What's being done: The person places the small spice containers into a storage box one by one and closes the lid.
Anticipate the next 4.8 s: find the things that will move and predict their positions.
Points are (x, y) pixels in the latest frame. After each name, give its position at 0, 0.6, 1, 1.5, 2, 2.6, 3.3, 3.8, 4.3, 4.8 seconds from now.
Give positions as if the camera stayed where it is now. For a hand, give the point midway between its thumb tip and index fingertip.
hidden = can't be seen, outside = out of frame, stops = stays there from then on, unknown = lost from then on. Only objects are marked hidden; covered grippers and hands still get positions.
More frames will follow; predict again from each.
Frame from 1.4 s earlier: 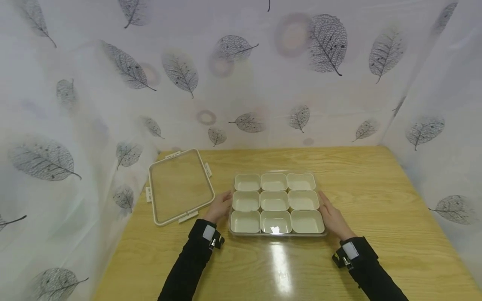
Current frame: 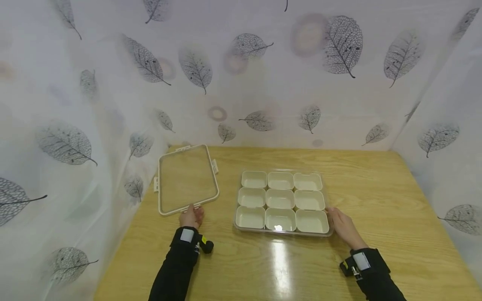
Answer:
clear lid with white rim and latches: (188, 179) (180, 180) (174, 181) (177, 178) (243, 167) (282, 196) stops
right hand: (329, 208) (332, 207) (336, 202) (327, 202) (330, 200) (337, 197) stops

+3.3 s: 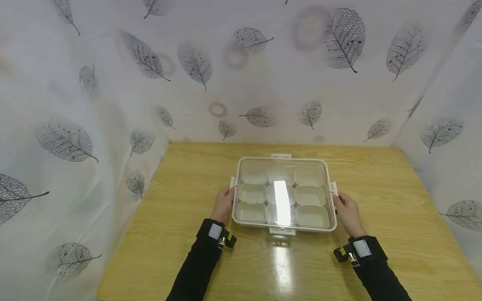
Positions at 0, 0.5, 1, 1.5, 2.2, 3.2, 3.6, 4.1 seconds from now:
left hand: (235, 187) (236, 190) (236, 189) (233, 189) (235, 189) (235, 188) (236, 188) (276, 207)
right hand: (334, 193) (333, 194) (335, 194) (336, 196) (328, 192) (328, 193) (332, 195) (313, 177)

